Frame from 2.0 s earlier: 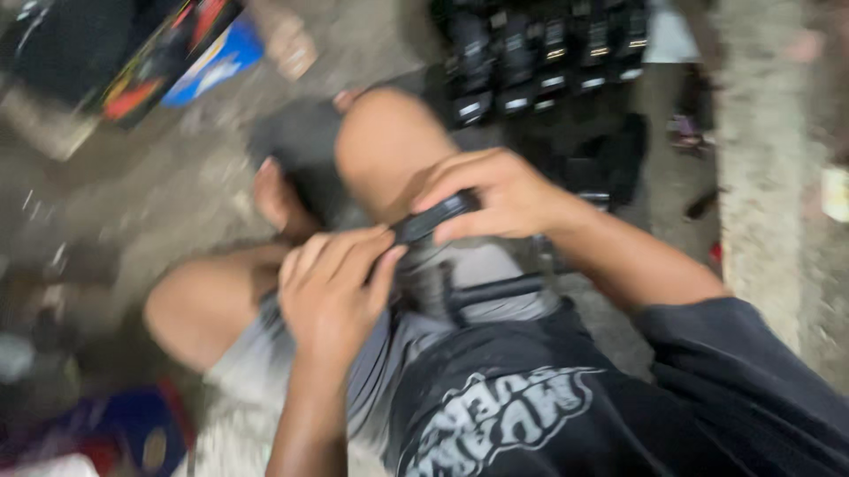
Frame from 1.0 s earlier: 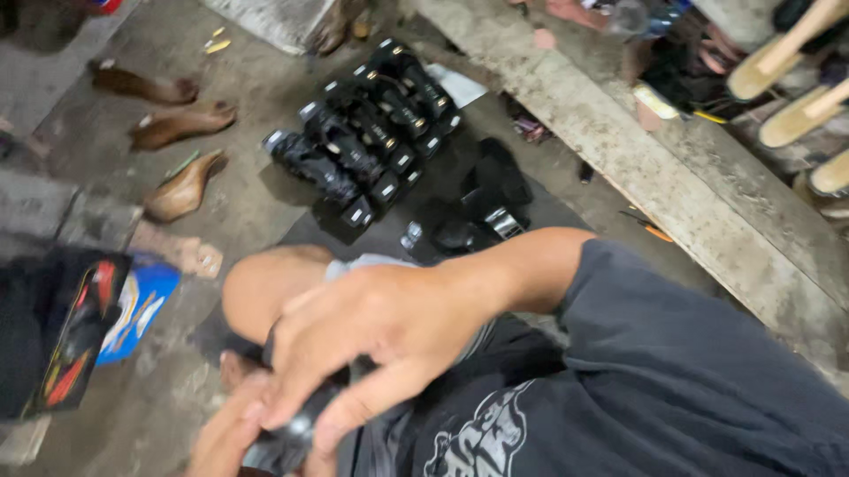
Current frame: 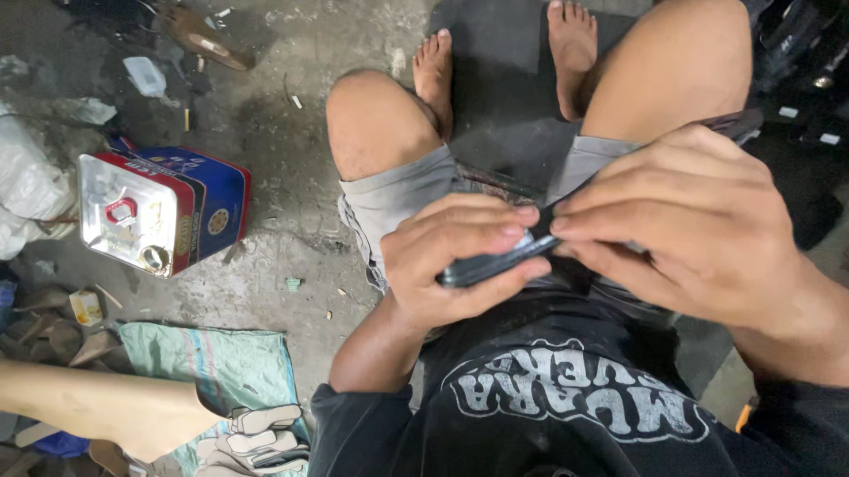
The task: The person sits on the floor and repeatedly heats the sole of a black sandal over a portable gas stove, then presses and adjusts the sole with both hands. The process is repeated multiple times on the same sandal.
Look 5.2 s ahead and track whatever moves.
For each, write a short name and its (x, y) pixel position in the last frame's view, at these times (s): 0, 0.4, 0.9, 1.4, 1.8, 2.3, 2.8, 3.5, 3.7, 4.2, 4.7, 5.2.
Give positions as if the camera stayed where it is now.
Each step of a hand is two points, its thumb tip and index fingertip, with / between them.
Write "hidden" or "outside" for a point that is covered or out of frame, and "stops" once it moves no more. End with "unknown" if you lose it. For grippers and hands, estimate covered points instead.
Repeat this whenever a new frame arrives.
black sandal with gold buckle: (564, 219) (602, 194) (600, 207) (604, 202) (596, 208) (576, 170) (581, 136) (552, 195) (522, 181) (497, 228) (499, 242) (501, 243)
black-handled shoemaker's pincers: (645, 298) (645, 298) (645, 298) (645, 298) (645, 298) (645, 298) (645, 298) (645, 298) (645, 298) (609, 270) (626, 296) (607, 278)
left hand: (541, 265)/(514, 231) (551, 266)/(552, 237) (541, 308)/(546, 243) (566, 330)/(565, 261) (565, 275)/(546, 224) (493, 204)/(470, 155) (519, 211)/(511, 158) (497, 184)/(497, 161) (475, 160)/(473, 134) (495, 256)/(443, 136) (512, 306)/(497, 176) (520, 303)/(501, 183)
right hand: (564, 246)/(571, 227) (572, 257)/(579, 242) (603, 256)/(620, 235) (618, 250)/(642, 228) (608, 233)/(625, 207) (613, 255)/(648, 220) (603, 188)/(591, 169) (597, 205)/(604, 195) (594, 188)/(610, 196) (617, 292)/(604, 236) (592, 313)/(580, 287) (560, 309)/(549, 295)

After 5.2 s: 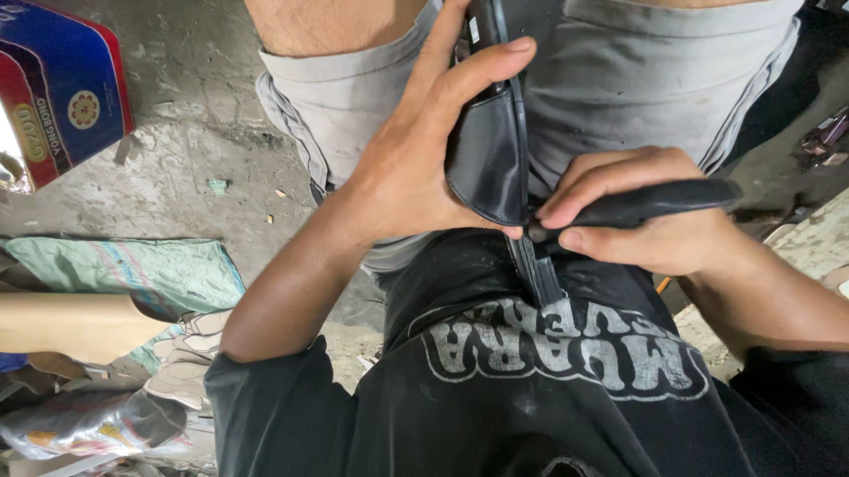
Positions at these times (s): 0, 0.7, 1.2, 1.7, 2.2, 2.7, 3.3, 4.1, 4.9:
black sandal with gold buckle: (501, 159) (504, 150) (495, 110) (514, 140) (518, 164) (563, 196) (530, 204) (520, 182) (509, 140)
black-handled shoemaker's pincers: (637, 207) (726, 149) hidden (826, 291) hidden hidden (682, 248) (675, 242) (664, 266)
left hand: (518, 237)/(511, 64) (507, 182)/(507, 49) (506, 141)/outside (530, 199)/(533, 95) (533, 214)/(540, 160) (567, 273)/(593, 135) (536, 271)/(576, 169) (542, 264)/(570, 209) (541, 210)/(449, 62)
right hand: (565, 242)/(554, 225) (546, 149)/(546, 121) (584, 140)/(586, 108) (592, 209)/(590, 192) (596, 236)/(605, 224) (656, 286)/(668, 270) (581, 267)/(582, 258) (587, 268)/(587, 256) (550, 249)/(577, 207)

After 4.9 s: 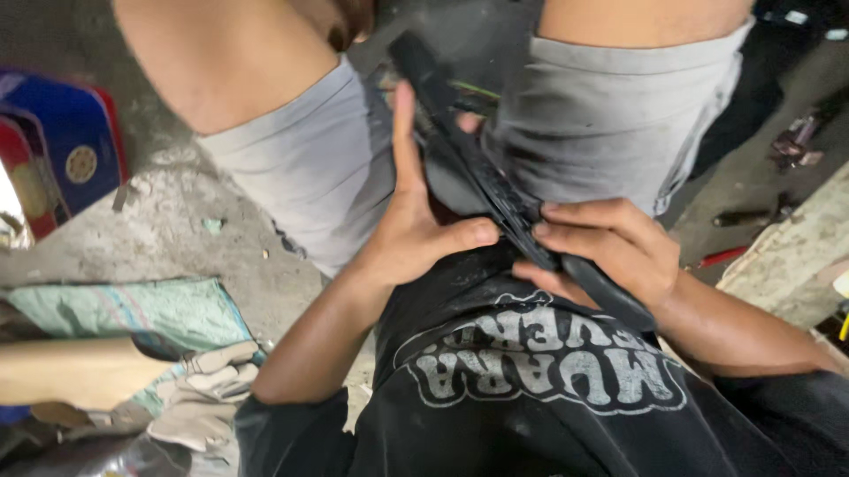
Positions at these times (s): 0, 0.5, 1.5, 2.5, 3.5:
black sandal with gold buckle: (467, 159) (488, 166) (489, 168) (522, 211) (648, 17)
black-handled shoemaker's pincers: (600, 286) (629, 247) (640, 246) (688, 224) hidden
left hand: (499, 227)/(405, 86) (519, 265)/(496, 129) (524, 284)/(508, 145) (518, 269)/(509, 122) (543, 159)/outside
right hand: (518, 262)/(539, 220) (561, 268)/(558, 249) (552, 256)/(547, 237) (583, 282)/(563, 263) (666, 226)/(710, 183)

